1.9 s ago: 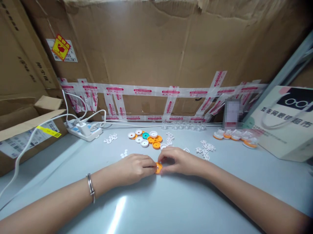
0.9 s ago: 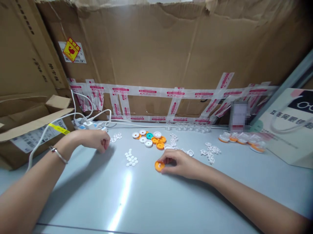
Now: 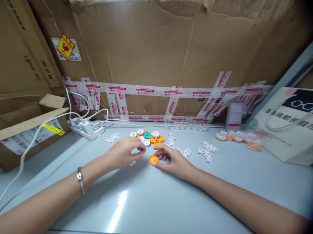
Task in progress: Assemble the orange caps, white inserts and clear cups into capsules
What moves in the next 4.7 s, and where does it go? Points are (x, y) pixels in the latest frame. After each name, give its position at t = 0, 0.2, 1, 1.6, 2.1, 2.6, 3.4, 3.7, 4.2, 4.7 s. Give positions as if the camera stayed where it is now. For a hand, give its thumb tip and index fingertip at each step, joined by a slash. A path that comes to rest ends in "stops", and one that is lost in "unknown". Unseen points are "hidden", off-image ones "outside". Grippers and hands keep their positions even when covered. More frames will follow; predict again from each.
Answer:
small white center peg: (145, 150) (153, 158) (153, 157) (154, 156) (154, 154) (154, 155) stops
left hand: (141, 150)/(142, 152) (151, 157)/(152, 159) (151, 159)/(155, 161) (149, 160)/(156, 156) (149, 159)/(157, 156) (148, 159)/(156, 157) (148, 161)/(156, 157) (148, 161)/(156, 158) (149, 164)/(156, 162) (133, 143)/(135, 144)
right hand: (157, 165)/(154, 150) (157, 166)/(154, 150) (157, 166)/(154, 152) (157, 160)/(154, 156) (157, 160)/(153, 155) (157, 160)/(152, 156) (158, 161)/(153, 157) (157, 162)/(153, 160) (156, 162)/(153, 162) (157, 161)/(153, 159)

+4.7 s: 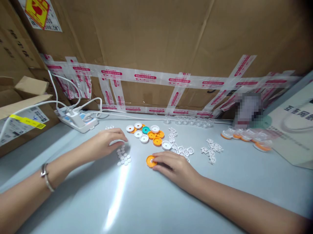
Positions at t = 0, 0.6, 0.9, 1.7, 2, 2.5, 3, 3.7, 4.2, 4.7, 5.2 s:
small white gear: hidden hidden (127, 144) (149, 161) (149, 161) (150, 162) (148, 163) stops
small white gear: hidden hidden hidden hidden hidden hidden (129, 157) (140, 158) (154, 171) (154, 163) (153, 163)
left hand: (126, 143)/(130, 143) (125, 145)/(127, 149) (126, 145)/(129, 146) (146, 165)/(150, 166) (143, 163)/(150, 164) (142, 168)/(152, 167) (127, 155)/(132, 155) (138, 158)/(138, 160) (148, 173)/(156, 173) (141, 174)/(151, 170) (141, 175)/(152, 171)
right hand: (155, 166)/(151, 163) (157, 168)/(150, 156) (154, 171)/(152, 156) (154, 170)/(150, 157) (154, 171)/(150, 158) (154, 170)/(151, 159) (156, 172)/(151, 157) (158, 172)/(152, 164) (160, 173)/(152, 173) (159, 166)/(154, 165) (158, 166)/(154, 166)

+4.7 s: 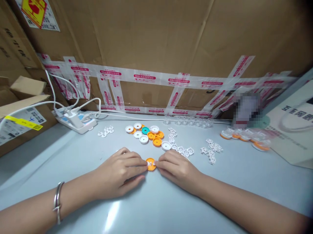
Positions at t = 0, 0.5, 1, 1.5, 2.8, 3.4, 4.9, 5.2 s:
orange cap: (151, 164) (150, 165) (150, 165) (149, 165) (149, 171) (151, 169) hidden hidden
round white insert: (166, 146) (166, 146) (166, 146) (165, 147) (149, 158) (147, 160) (151, 165) (152, 166)
left hand: (142, 176)/(152, 171) (141, 176)/(152, 172) (140, 176)/(152, 171) (139, 172)/(150, 166) (147, 162)/(146, 159) (145, 165)/(142, 164) (146, 172)/(151, 173) (147, 177)/(148, 177)
right hand: (159, 167)/(154, 166) (159, 167)/(154, 167) (159, 169)/(153, 168) (168, 150)/(162, 148) (154, 159)/(156, 151) (153, 174)/(155, 159) (153, 175)/(155, 158) (154, 176)/(152, 161)

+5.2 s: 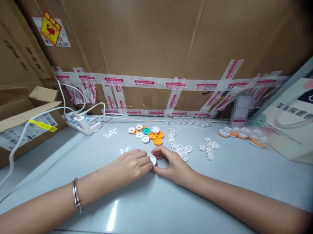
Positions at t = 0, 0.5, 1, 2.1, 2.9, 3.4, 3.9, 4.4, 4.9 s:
white spoked insert: hidden hidden hidden (200, 135) (198, 136) (157, 160) (145, 148) (142, 144) (142, 143)
white ring insert: hidden hidden hidden hidden hidden (189, 149) (189, 149) (187, 149) (183, 145)
left hand: (147, 168)/(149, 170) (150, 166)/(151, 166) (150, 166)/(154, 159) (148, 166)/(154, 157) (146, 161)/(152, 153) (155, 166)/(158, 165) (145, 150)/(143, 155) (142, 145)/(138, 148) (144, 146)/(141, 144)
right hand: (154, 168)/(152, 156) (154, 169)/(154, 155) (154, 171)/(154, 156) (200, 132)/(201, 133) (201, 138)/(197, 137) (162, 172)/(158, 171) (177, 135)/(177, 134) (188, 150)/(187, 149) (186, 142)/(189, 141)

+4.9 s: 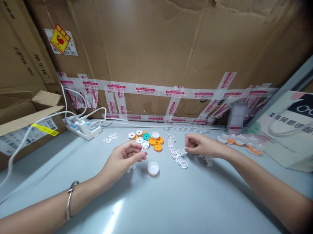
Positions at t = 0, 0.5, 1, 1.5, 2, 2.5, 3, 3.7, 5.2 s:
white spoked insert: (144, 149) (145, 151) (154, 162) (154, 162) (154, 164) (155, 166) (150, 158) (145, 146) (152, 165)
white ring insert: (182, 151) (183, 154) hidden hidden hidden hidden hidden (183, 150) (150, 166)
left hand: (145, 152)/(142, 150) (146, 155)/(143, 153) (142, 166)/(152, 167) (143, 168)/(153, 167) (144, 171)/(155, 170) (149, 171)/(153, 168) (150, 164)/(150, 168) (146, 154)/(144, 157) (148, 169)/(145, 175)
right hand: (185, 149)/(188, 147) (182, 145)/(179, 146) (157, 165)/(151, 159) (157, 168)/(150, 156) (156, 166)/(150, 160) (156, 164)/(158, 156) (164, 148)/(164, 144) (180, 149)/(183, 149) (151, 171)/(153, 164)

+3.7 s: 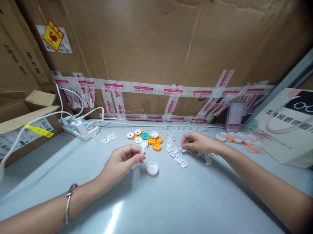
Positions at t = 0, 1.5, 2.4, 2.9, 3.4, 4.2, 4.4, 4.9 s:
round white insert: (153, 168) (153, 168) (150, 170) (150, 170) (150, 170) (140, 152) (136, 147) (135, 152)
white spoked insert: (144, 146) (151, 166) (152, 166) (151, 167) (151, 167) (143, 146) (141, 140) (143, 145)
white ring insert: (183, 149) (149, 166) (151, 168) (150, 169) (147, 161) (143, 149) (140, 144) (141, 149)
clear plastic cup: (165, 127) (165, 127) (165, 127) (165, 127) (165, 127) (165, 124) (164, 122) (148, 133)
left hand: (144, 154)/(143, 157) (147, 169)/(144, 175) (152, 176)/(151, 168) (152, 175)/(151, 168) (154, 177)/(152, 169) (147, 158)/(145, 148) (141, 150)/(142, 140) (142, 155)/(141, 147)
right hand: (180, 148)/(183, 148) (150, 172)/(152, 165) (154, 166)/(147, 165) (155, 167)/(151, 170) (153, 168)/(150, 170) (163, 127)/(161, 122) (162, 123)/(160, 119) (150, 139)/(146, 127)

